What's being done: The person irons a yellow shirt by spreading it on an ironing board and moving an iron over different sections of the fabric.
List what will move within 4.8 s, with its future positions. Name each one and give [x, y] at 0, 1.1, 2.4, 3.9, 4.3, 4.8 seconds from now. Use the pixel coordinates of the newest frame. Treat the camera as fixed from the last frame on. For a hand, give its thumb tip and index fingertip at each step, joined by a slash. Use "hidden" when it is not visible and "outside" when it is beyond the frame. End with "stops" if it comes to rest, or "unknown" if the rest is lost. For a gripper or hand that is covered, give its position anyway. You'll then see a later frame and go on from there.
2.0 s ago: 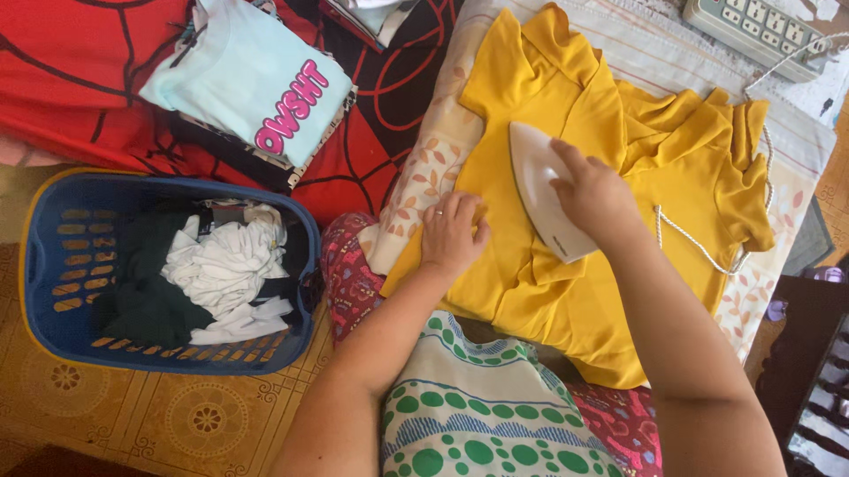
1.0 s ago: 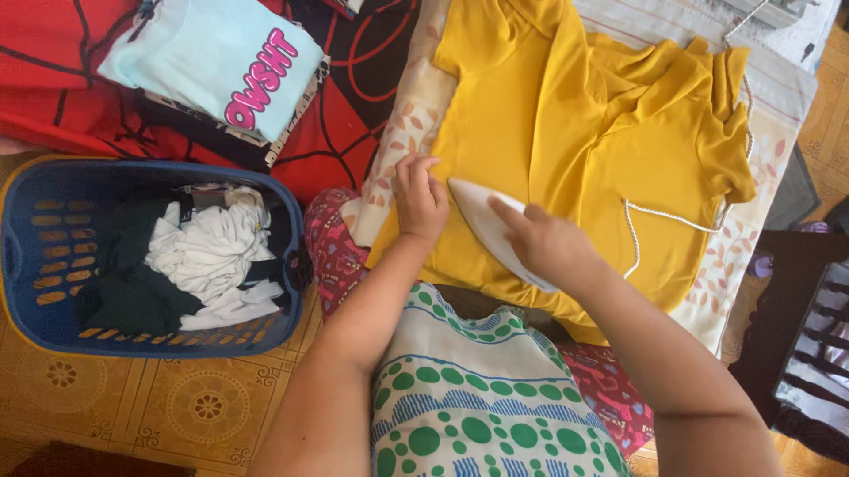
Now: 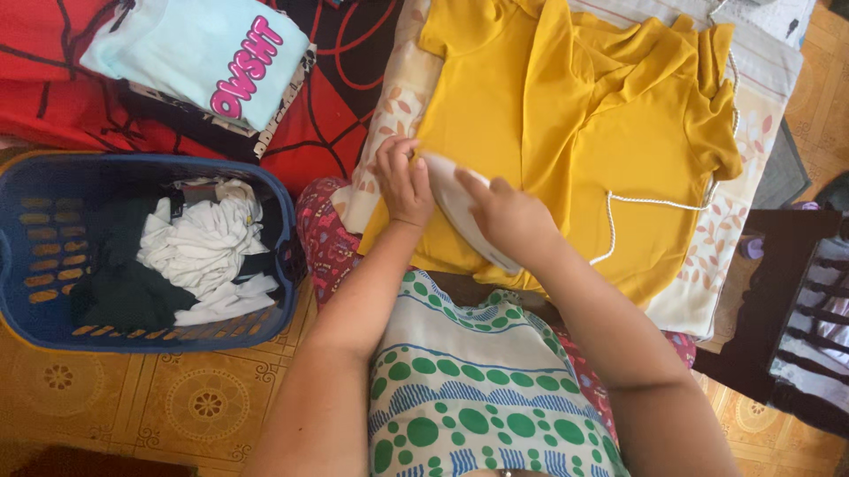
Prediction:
white clothes iron: [468, 215] [559, 215] [449, 211] [437, 229] [475, 156] [472, 159]
left hand: [421, 161]/[414, 143] [435, 168]/[429, 150] [380, 223]/[365, 194] [376, 222]/[366, 198] stops
right hand: [476, 207]/[462, 172] [561, 214]/[571, 172] [448, 207]/[435, 168] [433, 222]/[432, 181] [474, 137]/[486, 100] [465, 140]/[478, 102]

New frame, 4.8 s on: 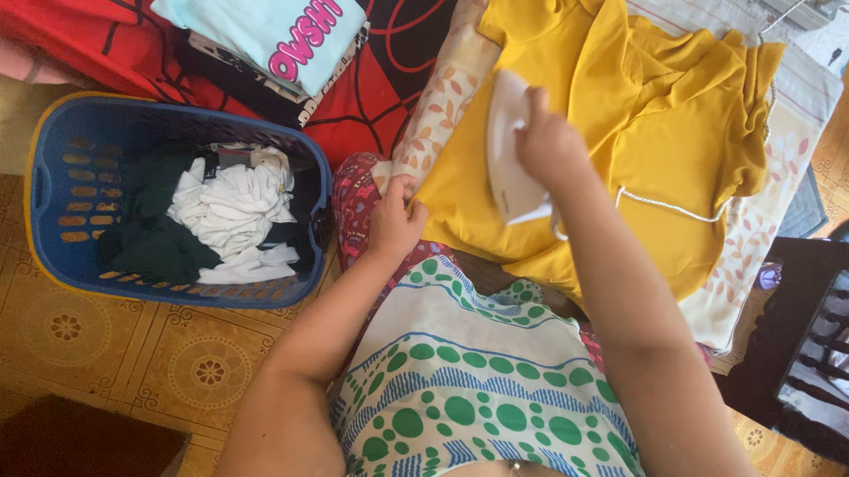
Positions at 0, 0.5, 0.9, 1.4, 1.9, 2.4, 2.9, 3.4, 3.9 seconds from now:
white clothes iron: [520, 148] [500, 223] [646, 205] [516, 220] [529, 182] [531, 146] [483, 221] [553, 142] [495, 204]
right hand: [516, 129]/[535, 93] [495, 215]/[498, 172] [638, 199]/[665, 156] [514, 214]/[514, 171] [527, 172]/[535, 132] [528, 124]/[543, 85] [476, 219]/[476, 176] [550, 121]/[570, 83] [493, 188]/[503, 150]

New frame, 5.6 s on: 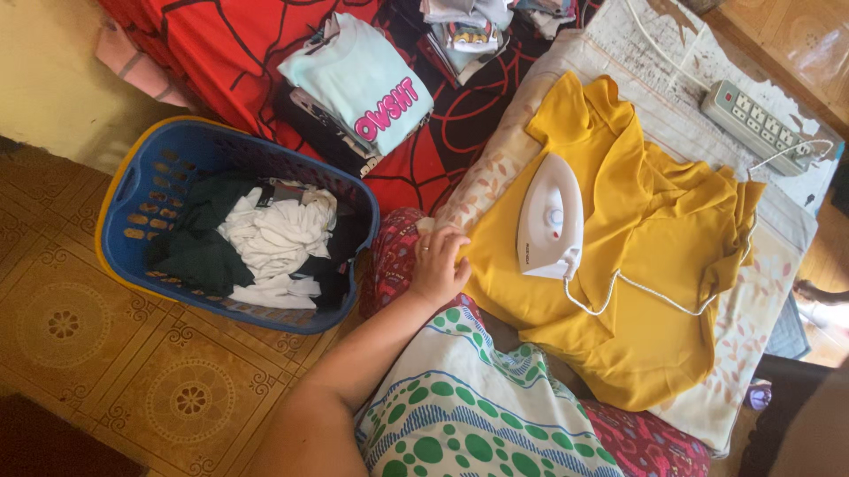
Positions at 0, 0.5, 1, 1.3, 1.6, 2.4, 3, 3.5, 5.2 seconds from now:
white clothes iron: [552, 220] [552, 220] [552, 220] [538, 220] [525, 230] [538, 220] [512, 244] [526, 222] hidden
left hand: [464, 261]/[465, 238] [463, 263]/[464, 241] [461, 262]/[460, 237] [455, 253]/[451, 233] [454, 250]/[452, 232] [456, 250]/[454, 233] [457, 251]/[453, 231] [457, 252]/[454, 233] [511, 277]/[519, 248]

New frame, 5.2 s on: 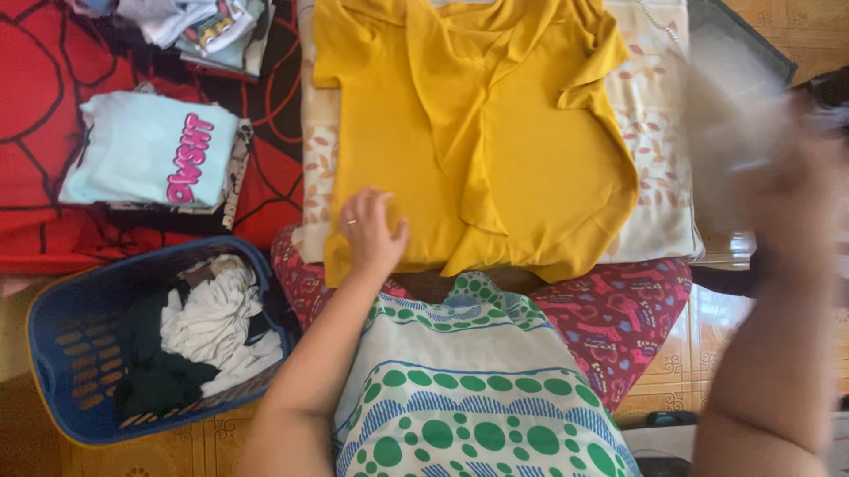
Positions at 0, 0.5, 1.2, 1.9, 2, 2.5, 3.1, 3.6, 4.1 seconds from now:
white clothes iron: hidden [564, 195] [560, 102] [523, 198] [523, 198] [521, 191] [529, 183] [527, 175] [508, 122]
left hand: [401, 220]/[385, 193] [479, 202]/[474, 183] [475, 198]/[471, 182] [452, 187]/[440, 164] [450, 187]/[437, 165] [445, 181]/[433, 155] [444, 138]/[440, 119] [434, 100]/[418, 77] [424, 105]/[406, 69]

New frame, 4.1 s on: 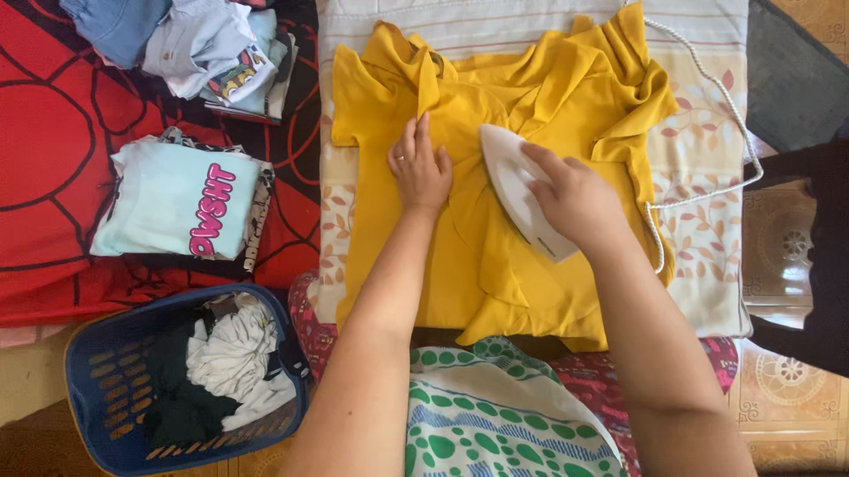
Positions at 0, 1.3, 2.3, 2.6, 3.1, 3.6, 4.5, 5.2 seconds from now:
white clothes iron: [528, 192] [450, 124] [504, 160] [500, 149] [464, 147] [456, 153] [505, 149] [553, 260]
left hand: [444, 151]/[425, 118] [429, 147]/[408, 118] [433, 148]/[416, 121] stops
right hand: [534, 188]/[529, 149] [447, 115]/[430, 82] [517, 159]/[499, 123] [513, 147]/[498, 113] [466, 141]/[443, 111] [465, 150]/[446, 118] [518, 146]/[505, 112] [556, 264]/[534, 230]

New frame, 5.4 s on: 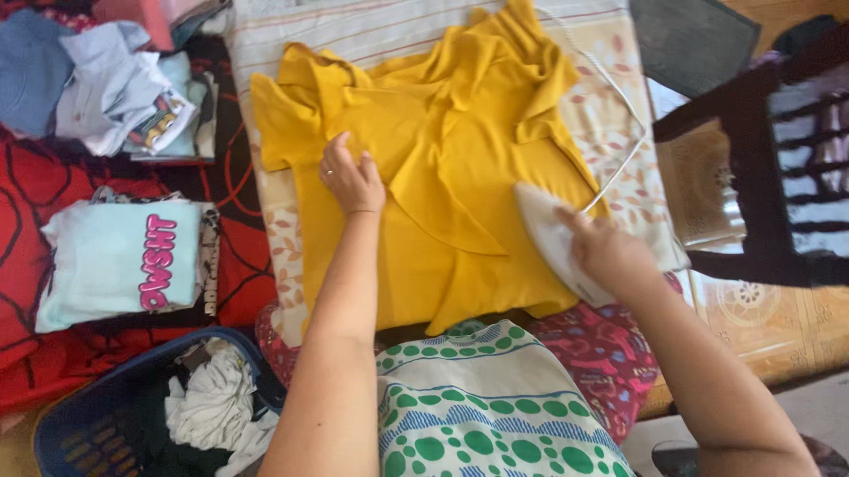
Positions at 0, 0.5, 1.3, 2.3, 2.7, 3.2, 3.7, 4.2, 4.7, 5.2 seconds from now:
white clothes iron: [568, 245] [642, 179] [631, 149] [603, 154] [603, 154] [624, 152] [748, 170] [782, 183] [763, 199] [549, 246]
yellow ruffled shirt: [431, 182] [431, 182] [422, 198] [436, 140] [440, 109] [446, 117] [443, 110] [429, 106] [440, 110] [440, 110]
left hand: [367, 152]/[346, 133] [331, 210]/[287, 198] [272, 234]/[275, 232] [267, 60]/[261, 52] [335, 168]/[289, 144] [325, 220]/[299, 200] [501, 219]/[505, 202] [574, 185]/[579, 165] [586, 236]/[589, 211] [427, 253]/[411, 231]
right hand: [572, 246]/[556, 212] [641, 153]/[638, 118] [623, 124]/[624, 87] [568, 34]/[577, 18] [547, 159]/[538, 133] [622, 142]/[637, 101] [735, 190]/[773, 152] [748, 227]/[795, 197] [732, 226]/[775, 192] [569, 224]/[567, 189]

